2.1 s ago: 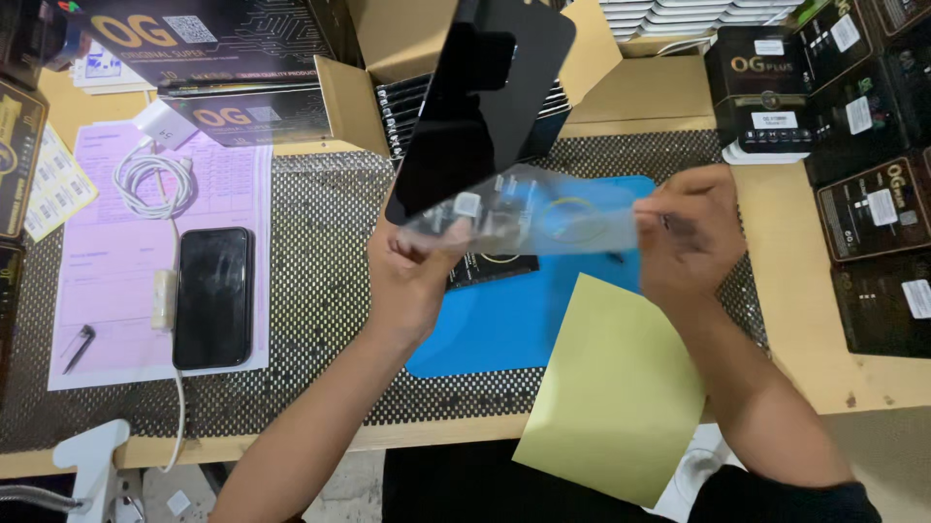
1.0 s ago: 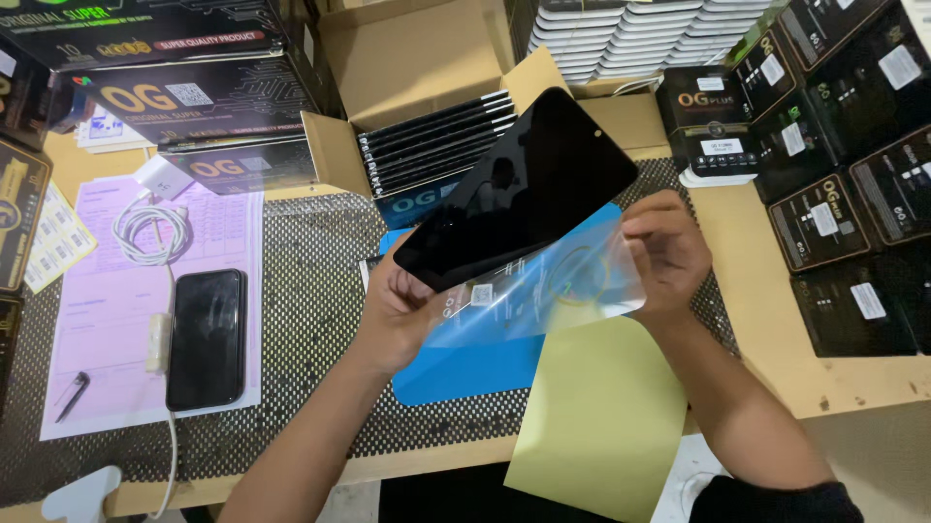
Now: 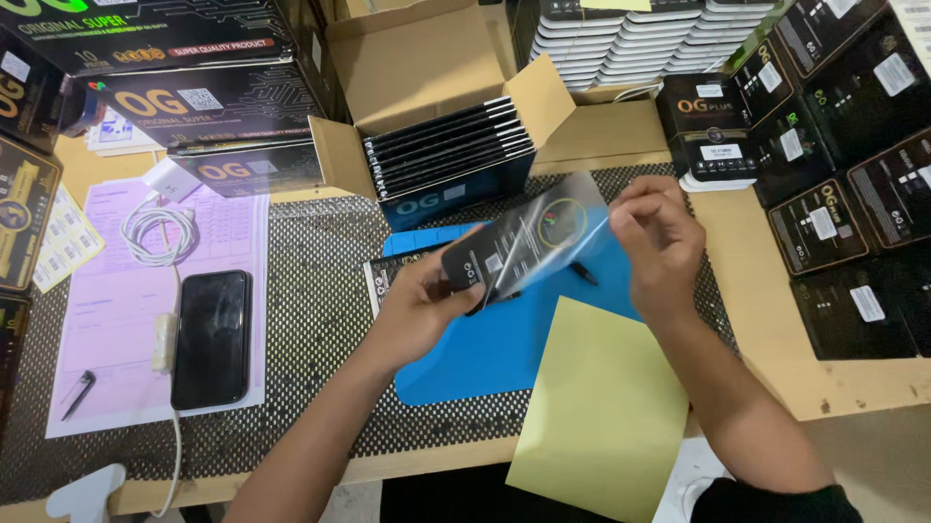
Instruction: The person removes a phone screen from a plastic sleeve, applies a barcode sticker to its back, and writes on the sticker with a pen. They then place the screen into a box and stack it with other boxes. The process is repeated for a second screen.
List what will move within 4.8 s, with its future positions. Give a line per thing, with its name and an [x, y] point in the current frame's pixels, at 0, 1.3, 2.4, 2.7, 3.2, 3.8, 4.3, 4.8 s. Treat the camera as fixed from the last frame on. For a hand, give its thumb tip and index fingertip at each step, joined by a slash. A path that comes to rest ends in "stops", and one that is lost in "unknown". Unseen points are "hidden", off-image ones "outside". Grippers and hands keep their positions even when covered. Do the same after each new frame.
phone screen: [521, 247] [512, 283] [502, 201] [505, 204] [523, 211] [545, 259] [553, 283] [569, 308]
clear printed plastic film: [535, 237] [509, 258] [502, 201] [505, 204] [523, 211] [545, 259] hidden hidden
left hand: [480, 301]/[485, 239] [438, 244]/[469, 250] [439, 249]/[467, 218] [454, 265]/[477, 223] [460, 270]/[483, 227] [446, 263]/[485, 253] [516, 328]/[524, 339] [573, 363]/[575, 308]
right hand: [616, 215]/[615, 230] [608, 240]/[610, 245] [518, 314]/[503, 264] [509, 309]/[492, 260] [583, 229]/[592, 161] [594, 237]/[604, 231] [569, 252]/[576, 242] [661, 303]/[662, 263]

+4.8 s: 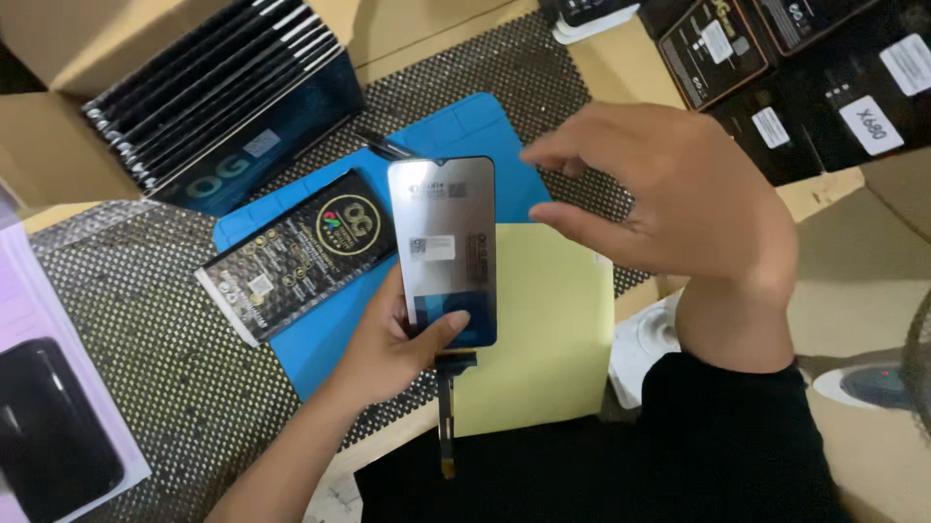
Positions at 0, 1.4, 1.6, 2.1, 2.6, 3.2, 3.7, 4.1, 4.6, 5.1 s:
phone screen: [444, 253] [474, 255] [473, 254] [465, 250] [394, 239] [389, 240] [380, 240] [388, 287] [344, 284] [329, 300]
white barcode sticker: hidden [608, 242] [607, 243] [639, 209] [372, 226] [353, 237] [352, 229] [362, 270] [299, 265] [266, 293]
black pen: [390, 148] [390, 148] [390, 148] [390, 148] hidden hidden hidden hidden [412, 159] [424, 143]
left hand: [464, 320]/[453, 246] [484, 311]/[480, 260] [486, 312]/[481, 259] [475, 307]/[454, 243] [427, 295]/[401, 239] [420, 288]/[411, 250] [409, 291]/[397, 244] [380, 268]/[391, 266] [286, 267]/[340, 243] [295, 264]/[331, 260]
right hand: [535, 228]/[526, 168] [610, 240]/[613, 242] [607, 239]/[609, 240] [651, 216]/[666, 203] [410, 225]/[412, 214] [384, 219]/[392, 214] [403, 192]/[391, 109] [391, 251]/[360, 164] [422, 172]/[423, 132] [452, 192]/[440, 177]

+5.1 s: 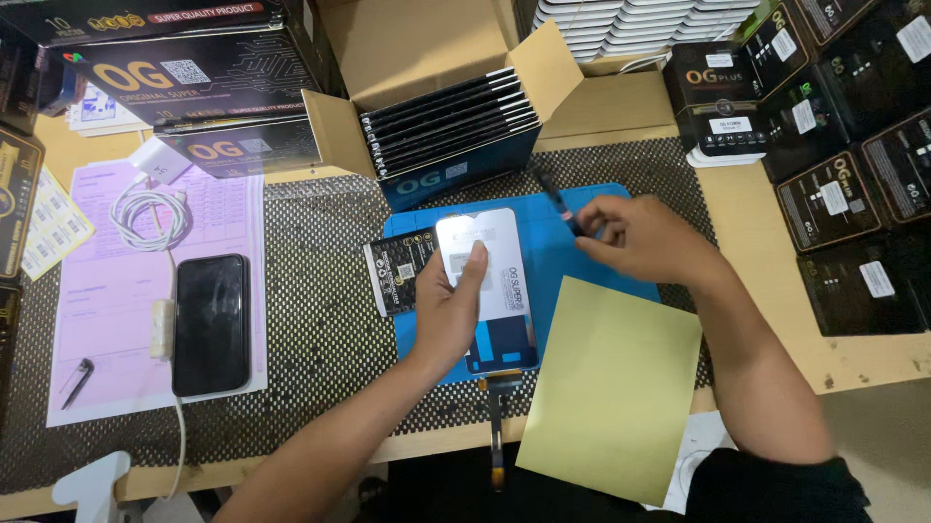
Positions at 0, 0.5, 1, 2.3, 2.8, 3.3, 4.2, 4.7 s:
phone screen: [487, 291] [498, 294] [499, 294] [516, 285] [515, 285] [515, 283] [515, 284] [505, 284]
white barcode sticker: [463, 264] [480, 271] [480, 272] [501, 272] [500, 272] [500, 270] [504, 271] [496, 259]
black pen: [564, 211] [645, 230] [652, 232] [605, 280] [604, 278] [605, 278] [617, 275] [565, 221]
left hand: [479, 254]/[497, 263] [498, 268]/[501, 264] [502, 267]/[501, 272] [497, 291]/[490, 249] [498, 290]/[503, 255] [499, 289]/[507, 259] [502, 277]/[510, 254] [488, 265]/[497, 242]
right hand: [587, 249]/[579, 236] [582, 245]/[579, 234] [581, 243]/[582, 241] [525, 252]/[542, 288] [518, 251]/[542, 286] [517, 252]/[538, 282] [534, 247]/[563, 291] [561, 240]/[584, 232]

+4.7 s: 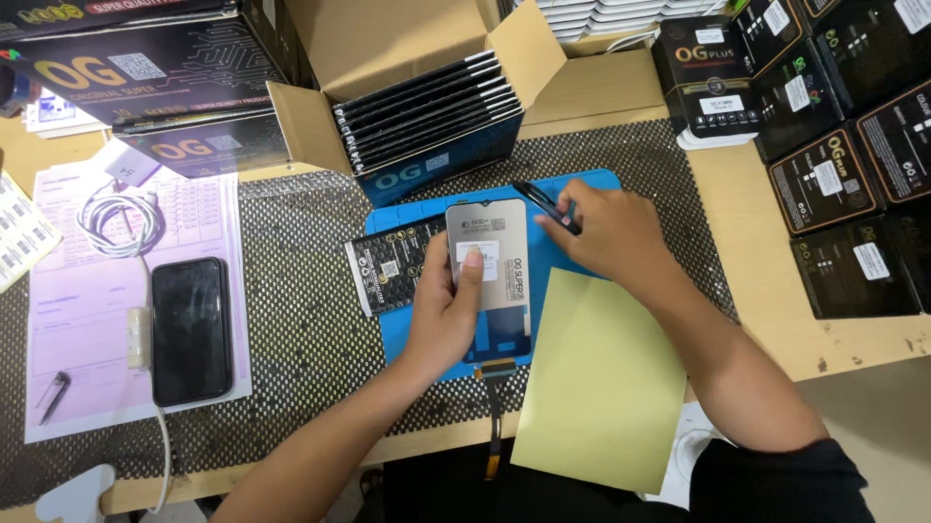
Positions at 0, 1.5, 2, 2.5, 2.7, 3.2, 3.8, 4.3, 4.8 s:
phone screen: [490, 280] [577, 156] [566, 166] hidden hidden hidden hidden hidden hidden
black OG bubble sleeve: [407, 266] [449, 250] [436, 251] [444, 248] [449, 246] [439, 198] [448, 38] [454, 88] [441, 114]
black pen: [553, 211] [556, 233] stops
left hand: [472, 261]/[482, 236] [507, 281]/[452, 200] [511, 285]/[445, 195] [507, 273]/[445, 196] [519, 291]/[454, 191] [407, 238]/[399, 213] [402, 88]/[402, 56] [421, 104]/[427, 76] [436, 128]/[431, 105]
right hand: [549, 231]/[573, 221] [643, 155]/[669, 122] [627, 170]/[656, 135] [505, 267]/[506, 234] [513, 270]/[518, 240] [533, 211]/[515, 184] [443, 155]/[471, 121] [504, 116]/[514, 103] [488, 128]/[471, 123]

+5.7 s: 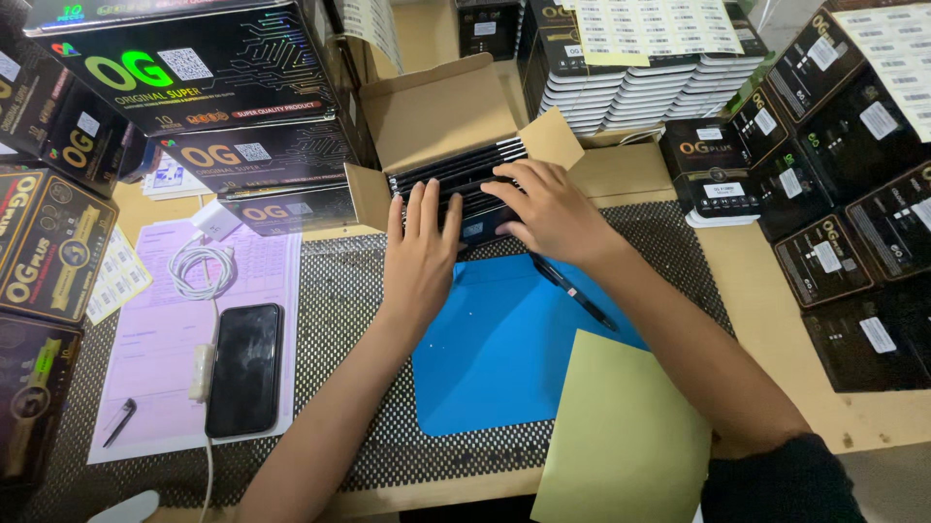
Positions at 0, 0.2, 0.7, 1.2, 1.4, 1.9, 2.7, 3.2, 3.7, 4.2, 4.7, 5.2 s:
black OG Super cardboard box: [465, 196] [467, 196] [494, 311] [497, 333] [499, 332] [504, 330] stops
left hand: [461, 256]/[457, 205] [461, 247]/[460, 221] [465, 372]/[487, 350] [486, 369]/[469, 354] [457, 362]/[467, 366] [527, 433]/[486, 341] [460, 327]/[444, 290] [468, 425]/[470, 349] [479, 397]/[477, 360] [470, 389]/[472, 353] [441, 316]/[455, 314] [450, 329]/[459, 323]
right hand: [503, 237]/[491, 196] [503, 237]/[500, 210] [532, 369]/[533, 340] [548, 356]/[539, 337] [540, 351]/[550, 337] [531, 428]/[539, 324] [553, 302]/[547, 252] [577, 373]/[578, 351] [570, 370]/[569, 368] [577, 361]/[580, 344] [530, 391]/[541, 384] [539, 392]/[531, 373]

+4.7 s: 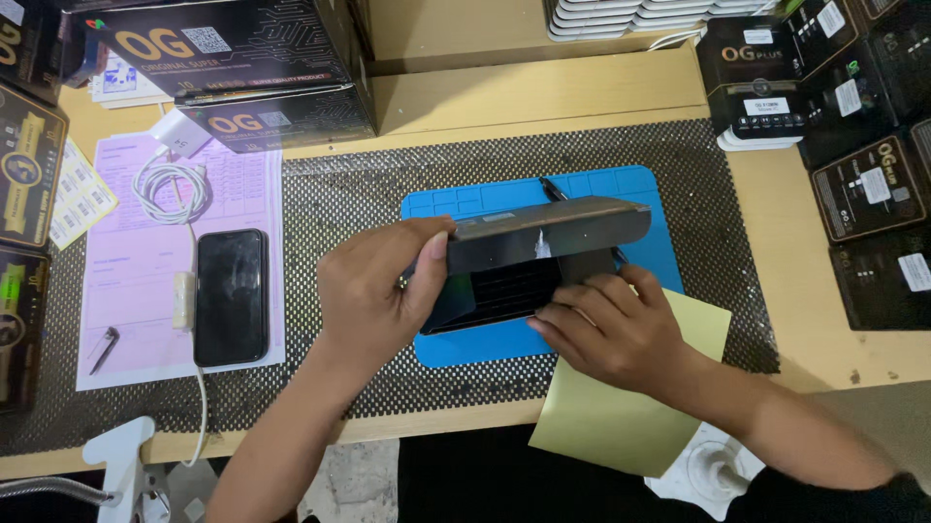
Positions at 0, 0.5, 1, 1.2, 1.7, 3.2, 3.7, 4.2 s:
black OG Super cardboard box: [521, 266] [524, 264] [517, 262] [517, 259] [514, 260] outside outside outside
left hand: [440, 246]/[456, 243] [450, 261]/[461, 254] [487, 347]/[475, 293] [486, 338]/[478, 293] [492, 339]/[477, 298] unknown
right hand: [536, 329]/[549, 321] [545, 329]/[538, 309] [576, 354]/[575, 340] [606, 307]/[631, 275] [592, 309]/[604, 293] outside outside [357, 50]/outside

